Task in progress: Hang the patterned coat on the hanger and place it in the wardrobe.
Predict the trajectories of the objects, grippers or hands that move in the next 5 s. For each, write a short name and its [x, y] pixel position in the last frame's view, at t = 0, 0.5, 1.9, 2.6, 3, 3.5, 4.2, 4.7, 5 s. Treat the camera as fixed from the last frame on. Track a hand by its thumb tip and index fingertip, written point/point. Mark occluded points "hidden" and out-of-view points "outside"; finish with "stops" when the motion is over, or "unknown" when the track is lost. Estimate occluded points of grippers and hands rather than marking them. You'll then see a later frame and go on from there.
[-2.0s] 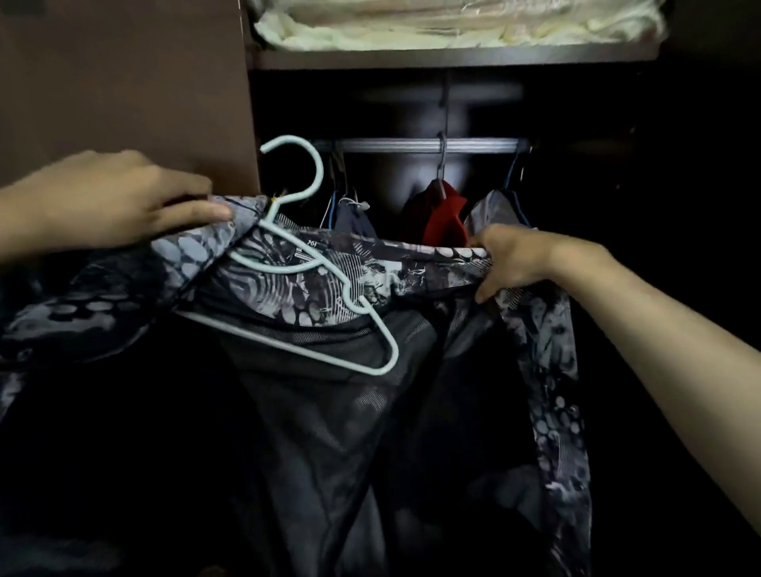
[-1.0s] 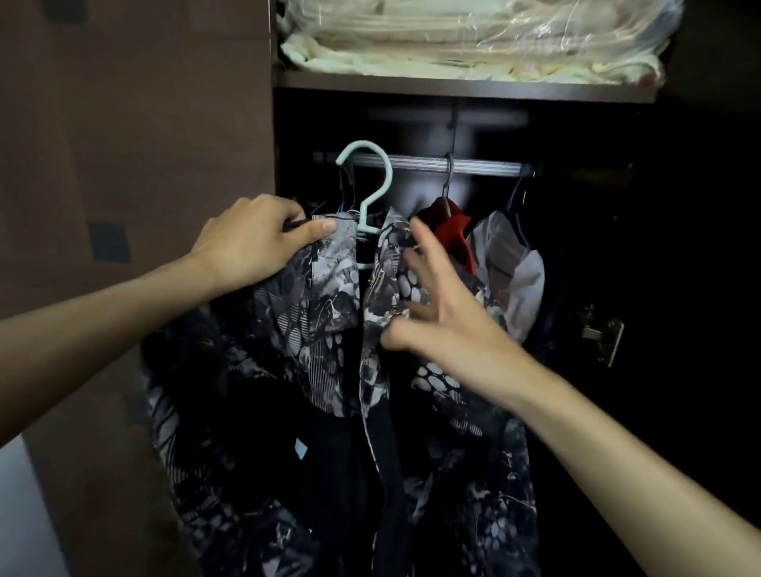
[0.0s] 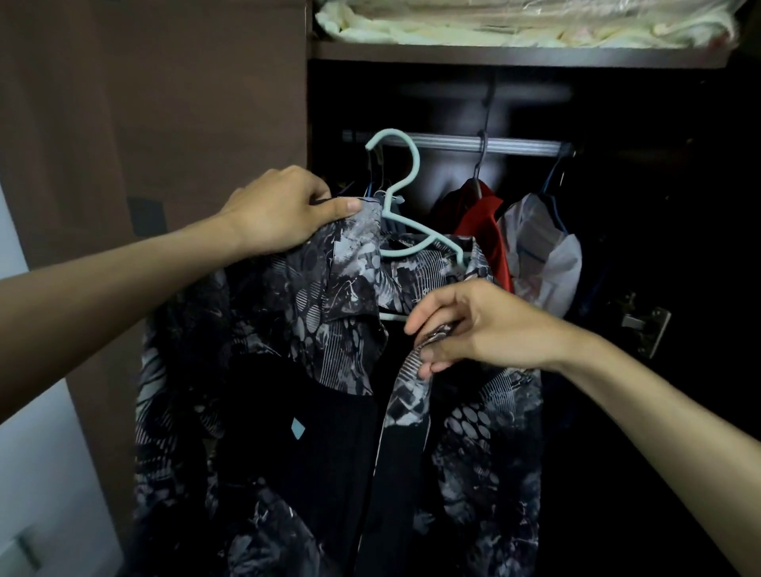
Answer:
black and gray patterned coat: [345, 404] [355, 397] [361, 409] [440, 428] [512, 480] [621, 520] [446, 340] [436, 290] [432, 292]
mint green plastic hanger: [390, 217] [402, 208] [410, 224] [531, 282] [584, 291] [686, 238] [478, 171] [452, 145] [442, 150]
left hand: [366, 199]/[311, 222] [381, 184]/[328, 211] [373, 203]/[329, 228] [413, 238]/[364, 253] [437, 262]/[434, 281] [521, 249]/[513, 248] [430, 212]/[417, 232] [420, 217]/[398, 218] [410, 222]/[392, 225]
right hand: [423, 355]/[413, 338] [393, 339]/[387, 328] [439, 265]/[466, 254] [538, 225]/[513, 270] [534, 241]/[556, 279] [739, 55]/[685, 201] [457, 156]/[453, 196] [417, 156]/[422, 164] [417, 188]/[416, 185]

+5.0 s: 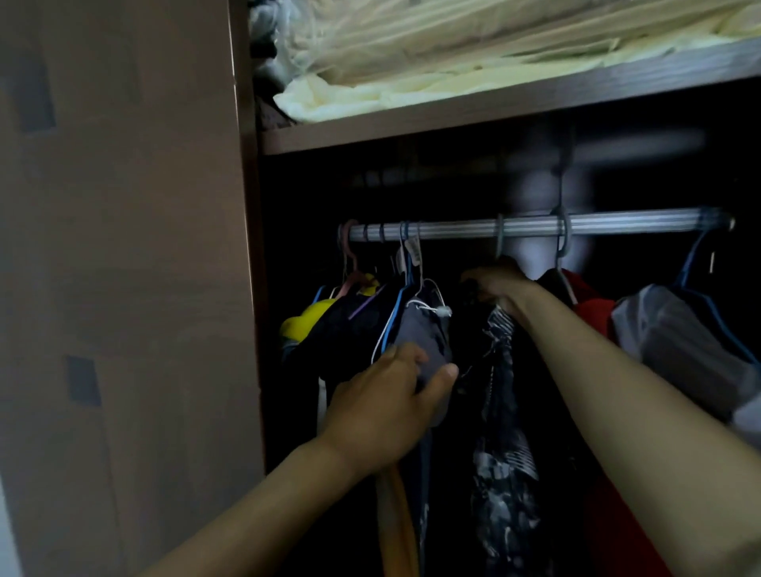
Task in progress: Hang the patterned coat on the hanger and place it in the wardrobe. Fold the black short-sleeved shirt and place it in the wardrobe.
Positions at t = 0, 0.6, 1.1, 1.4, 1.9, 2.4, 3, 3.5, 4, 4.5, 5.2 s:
black and gray patterned coat: [505, 458] outside outside hidden hidden hidden hidden hidden hidden hidden hidden
mint green plastic hanger: [499, 240] [484, 271] [484, 271] hidden hidden hidden hidden hidden hidden hidden hidden
left hand: [454, 363]/[429, 358] [463, 403]/[440, 421] unknown
right hand: [472, 288]/[469, 286] [504, 371]/[514, 351] unknown

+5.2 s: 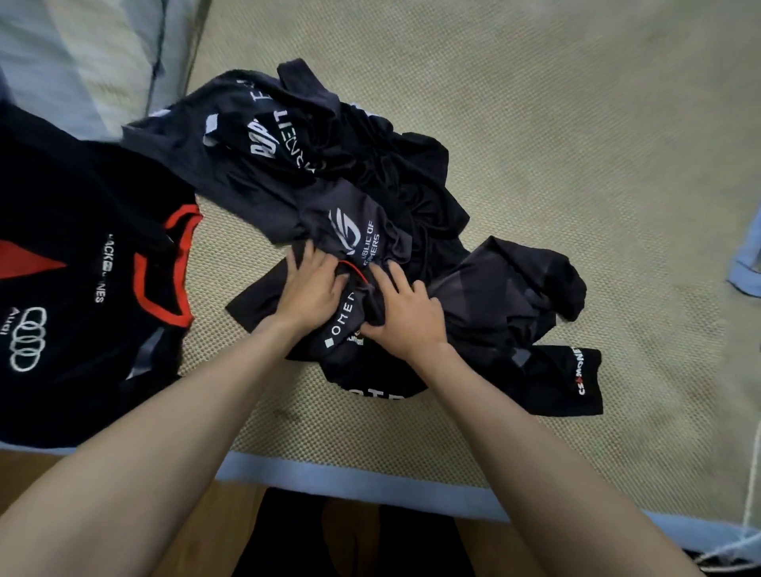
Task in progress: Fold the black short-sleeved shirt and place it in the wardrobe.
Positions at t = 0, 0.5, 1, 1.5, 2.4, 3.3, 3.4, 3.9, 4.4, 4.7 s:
black short-sleeved shirt with yellow chevron: [315, 173] [381, 157] [437, 27] hidden [476, 21] outside hidden hidden hidden hidden
black Astralis jersey with Omen and Logitech logos: [440, 327] [469, 356] stops
left hand: [343, 273]/[340, 260] [422, 201]/[429, 180] unknown
right hand: [359, 325]/[376, 261] [460, 274]/[454, 260] outside unknown

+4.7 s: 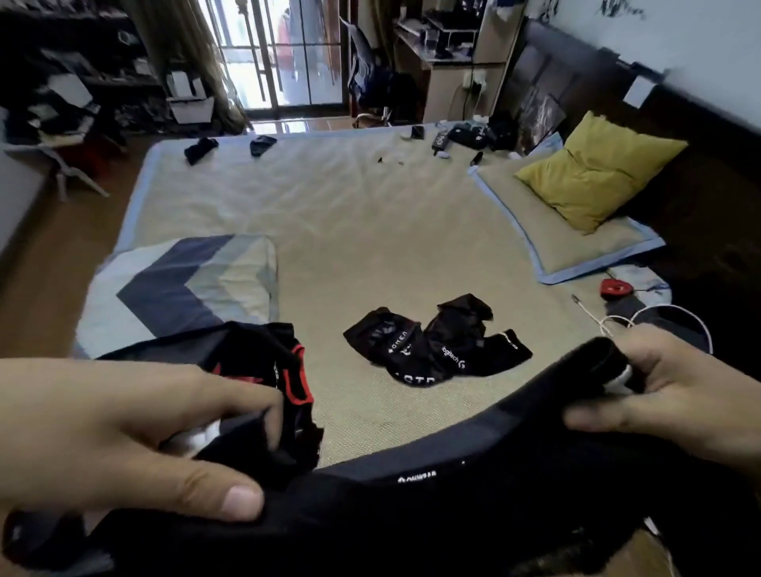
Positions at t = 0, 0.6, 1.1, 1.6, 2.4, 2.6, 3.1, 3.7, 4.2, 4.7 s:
black short-sleeved shirt with yellow chevron: [440, 523] [373, 382] [364, 379] [361, 352] [368, 353] [367, 362] [368, 363] [370, 366] [367, 366] [378, 374]
black Astralis jersey with Omen and Logitech logos: [434, 345] [434, 345] [434, 345] [434, 345] [434, 345] [434, 345] [448, 289] [433, 274] stops
left hand: [259, 495]/[256, 459] [331, 325]/[317, 328] [324, 318]/[320, 329] [324, 294]/[317, 302] [320, 297]/[317, 285] [372, 322]/[372, 310] [376, 325]/[374, 309] [335, 304]/[328, 292] [373, 317]/[372, 303] [398, 329]/[393, 314]
right hand: [606, 450]/[548, 417] [391, 328]/[399, 332] [376, 316]/[378, 326] [371, 285]/[375, 290] [401, 288]/[396, 303] [399, 304]/[394, 306] [419, 276]/[431, 273] [384, 294]/[397, 299] [402, 311]/[410, 308] [454, 310]/[452, 316]

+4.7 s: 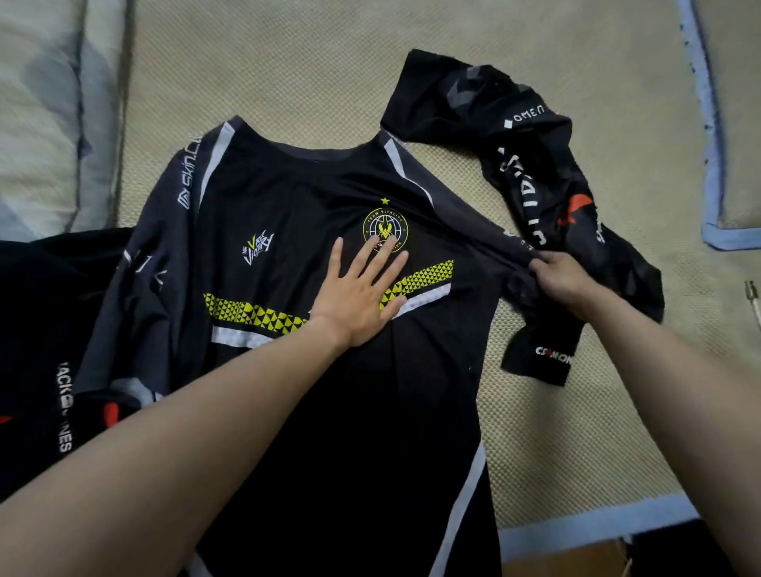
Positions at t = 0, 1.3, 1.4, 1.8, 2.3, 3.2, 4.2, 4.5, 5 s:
black short-sleeved shirt with yellow chevron: [339, 369] [344, 373] [344, 378] [328, 374] [293, 403] [334, 395] [363, 375] [365, 371] [374, 364]
left hand: [404, 294]/[401, 249] [401, 296]/[402, 252] [372, 293]/[378, 246] [146, 333]/[94, 291] [83, 251]/[75, 272] [218, 277]/[257, 237] [347, 206]/[319, 222] [336, 264]/[313, 248] [291, 218]/[298, 199]
right hand: [532, 267]/[519, 273] [561, 255]/[580, 224] [507, 250]/[512, 218] [222, 370]/[222, 350] outside/[101, 284] [366, 280]/[352, 283] [407, 238]/[400, 236] [392, 267]/[411, 239] [467, 241]/[472, 237]

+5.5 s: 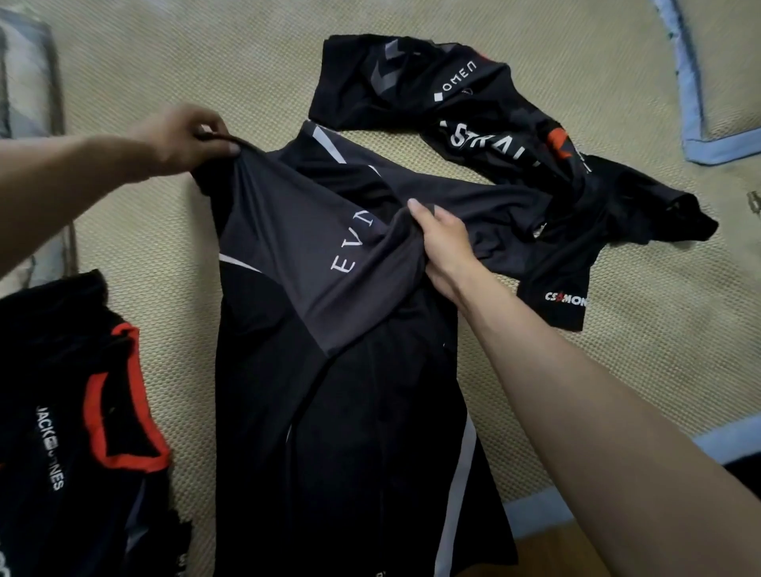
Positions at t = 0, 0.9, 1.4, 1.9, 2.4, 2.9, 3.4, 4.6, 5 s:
black short-sleeved shirt with yellow chevron: [339, 345] [373, 311] [366, 309] [339, 307] [334, 335] [294, 471] [317, 490] [329, 394] [325, 413]
left hand: [241, 148]/[228, 151] [311, 154]/[270, 139] [255, 157]/[242, 143] [236, 206]/[189, 204] outside outside outside outside outside
right hand: [405, 205]/[400, 216] [512, 231]/[536, 192] [517, 238]/[533, 209] [417, 368]/[451, 386] [455, 494]/[491, 517] outside outside outside [366, 520]/[365, 513]

